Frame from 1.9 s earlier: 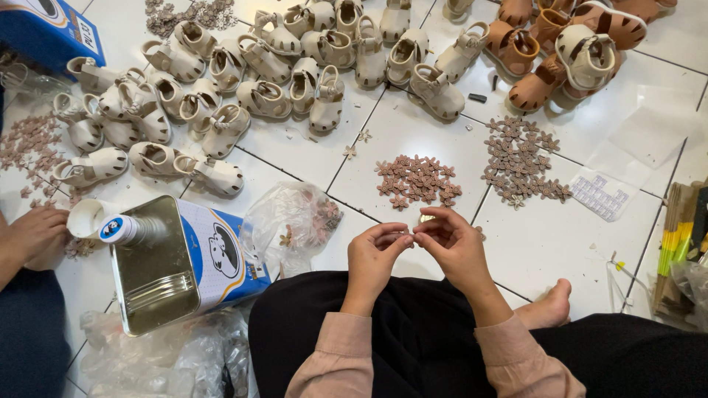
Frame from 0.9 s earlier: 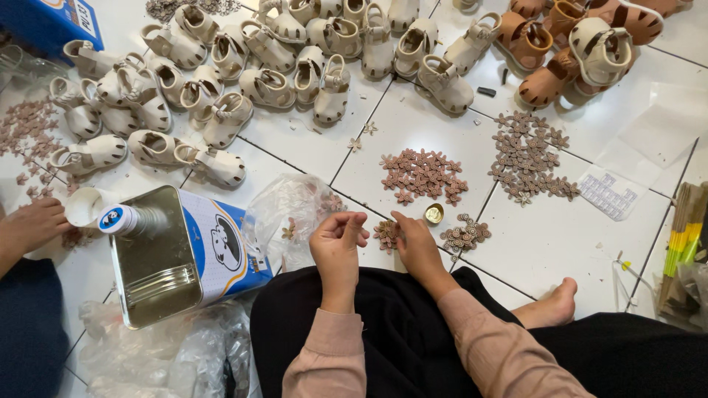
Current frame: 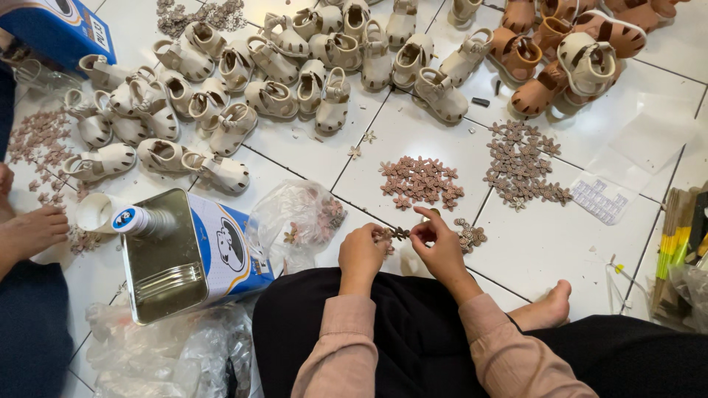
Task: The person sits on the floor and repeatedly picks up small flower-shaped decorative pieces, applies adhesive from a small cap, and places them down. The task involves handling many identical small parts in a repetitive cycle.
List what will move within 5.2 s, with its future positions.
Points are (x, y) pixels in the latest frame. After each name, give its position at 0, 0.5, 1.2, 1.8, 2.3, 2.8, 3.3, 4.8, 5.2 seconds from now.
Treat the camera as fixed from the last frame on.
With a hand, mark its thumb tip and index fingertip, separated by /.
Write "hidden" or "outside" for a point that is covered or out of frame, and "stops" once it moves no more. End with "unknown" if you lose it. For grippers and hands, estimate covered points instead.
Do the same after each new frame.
pink flower-shaped piece: (400, 233) (398, 231) (404, 227) (403, 227) (403, 226) (404, 227) (404, 228) (409, 219) (405, 221)
left hand: (389, 235)/(383, 226) (392, 217)/(394, 221) (399, 222)/(398, 214) (399, 223)/(395, 214) (398, 221)/(399, 218) (401, 220)/(403, 217) (399, 223)/(401, 219) (401, 220)/(400, 212) (398, 220)/(397, 207)
right hand: (409, 233)/(412, 202) (407, 231)/(411, 206) (423, 227)/(429, 209) (424, 227)/(432, 217) (427, 228)/(431, 209) (427, 222)/(430, 207) (430, 220)/(429, 200) (432, 242)/(417, 221) (418, 244)/(410, 219)

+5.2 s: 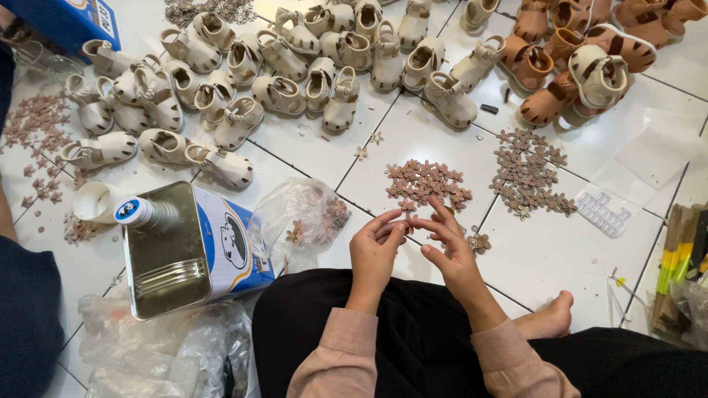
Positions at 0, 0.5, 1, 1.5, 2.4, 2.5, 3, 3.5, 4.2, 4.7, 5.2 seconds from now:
right hand: (422, 249)/(414, 223) (417, 250)/(409, 223) (421, 250)/(410, 226) (418, 249)/(408, 225) (415, 250)/(405, 226) (415, 252)/(407, 228) (502, 225)/(501, 200) (466, 220)/(473, 191) (427, 232)/(440, 212) (425, 235)/(431, 211) (472, 224)/(474, 201)

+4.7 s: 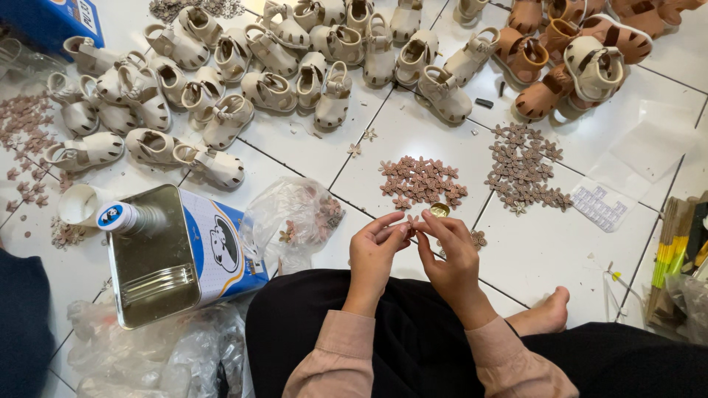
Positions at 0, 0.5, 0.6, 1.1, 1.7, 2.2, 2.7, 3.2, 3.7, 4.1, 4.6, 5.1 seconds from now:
left hand: (403, 227)/(403, 214) (405, 228)/(400, 213) (403, 226)/(399, 212) (393, 221)/(397, 210) (408, 232)/(408, 223) (395, 221)/(405, 216) (413, 238)/(399, 218) (349, 211)/(358, 208) (347, 210)/(355, 200) (365, 214)/(370, 207) (391, 232)/(391, 230) (395, 231)/(395, 229)
right hand: (420, 233)/(426, 210) (468, 221)/(469, 198) (465, 222)/(465, 200) (460, 222)/(456, 202) (455, 223)/(450, 203) (439, 228)/(431, 212) (419, 231)/(421, 212) (461, 214)/(466, 195) (420, 227)/(425, 188) (385, 241)/(383, 207) (428, 228)/(439, 208) (422, 215)/(434, 202)

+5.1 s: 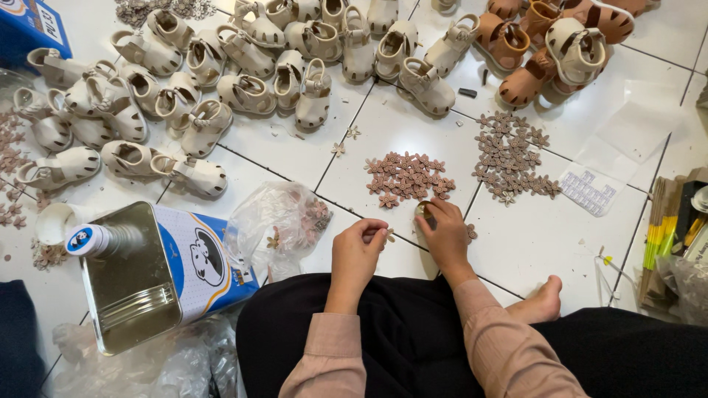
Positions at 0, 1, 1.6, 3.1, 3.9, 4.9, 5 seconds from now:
pink flower-shaped piece: (388, 234) (390, 230) (399, 220) (393, 220) (394, 222) (400, 225) (402, 227)
left hand: (386, 229)/(385, 227) (387, 233)/(384, 227) (392, 218)/(395, 212) (387, 218)/(385, 203) (388, 220)/(387, 205) (390, 225)/(390, 212) (391, 226)/(390, 213)
right hand: (412, 210)/(424, 196) (411, 215)/(421, 199) (447, 230)/(433, 206) (412, 243)/(396, 222) (410, 244)/(394, 221) (460, 217)/(459, 193) (445, 219)/(442, 188)

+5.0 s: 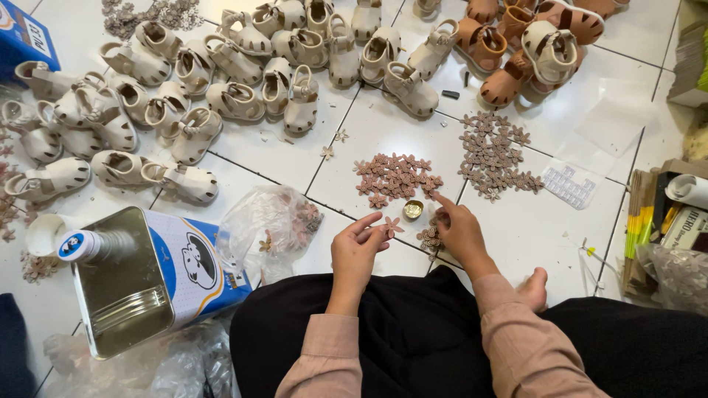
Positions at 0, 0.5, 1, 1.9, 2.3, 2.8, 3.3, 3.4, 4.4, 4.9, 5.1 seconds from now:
pink flower-shaped piece: (393, 227) (396, 226) (398, 226) (394, 226) (389, 225) (386, 222) (385, 223) (385, 223) (398, 232) (433, 189) hidden
small round flower center: hidden (429, 220) (404, 224) (394, 224) (389, 225) (386, 222) (385, 223) (385, 223) (398, 231) (433, 189) hidden
left hand: (382, 226)/(381, 213) (388, 226)/(385, 213) (389, 226)/(387, 212) (387, 225)/(385, 210) (388, 224)/(381, 207) (383, 221)/(376, 205) (373, 217)/(372, 201) (374, 217)/(371, 201) (397, 228)/(380, 206) (359, 217)/(359, 212) (346, 218)/(355, 213)
right hand: (435, 218)/(430, 187) (432, 221)/(440, 180) (412, 224)/(426, 193) (411, 230)/(400, 209) (449, 214)/(448, 189) (448, 213)/(445, 188) (437, 216)/(432, 190) (437, 216)/(431, 191) (404, 228)/(404, 207) (438, 184)/(447, 173) (457, 187)/(466, 172)

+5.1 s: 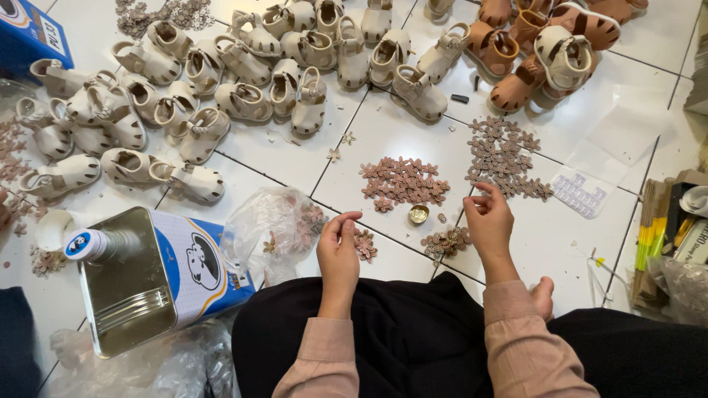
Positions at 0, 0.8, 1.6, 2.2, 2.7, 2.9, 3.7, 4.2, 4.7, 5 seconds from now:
left hand: (351, 221)/(360, 216) (370, 239)/(356, 231) (387, 229)/(386, 225) (397, 226)/(398, 220) (387, 222)/(388, 207) stops
right hand: (464, 192)/(474, 177) (435, 219)/(433, 199) (425, 218)/(417, 205) (412, 228)/(418, 203) (403, 239)/(396, 221) (403, 240)/(396, 222) (410, 240)/(398, 216) (410, 241)/(397, 220) stops

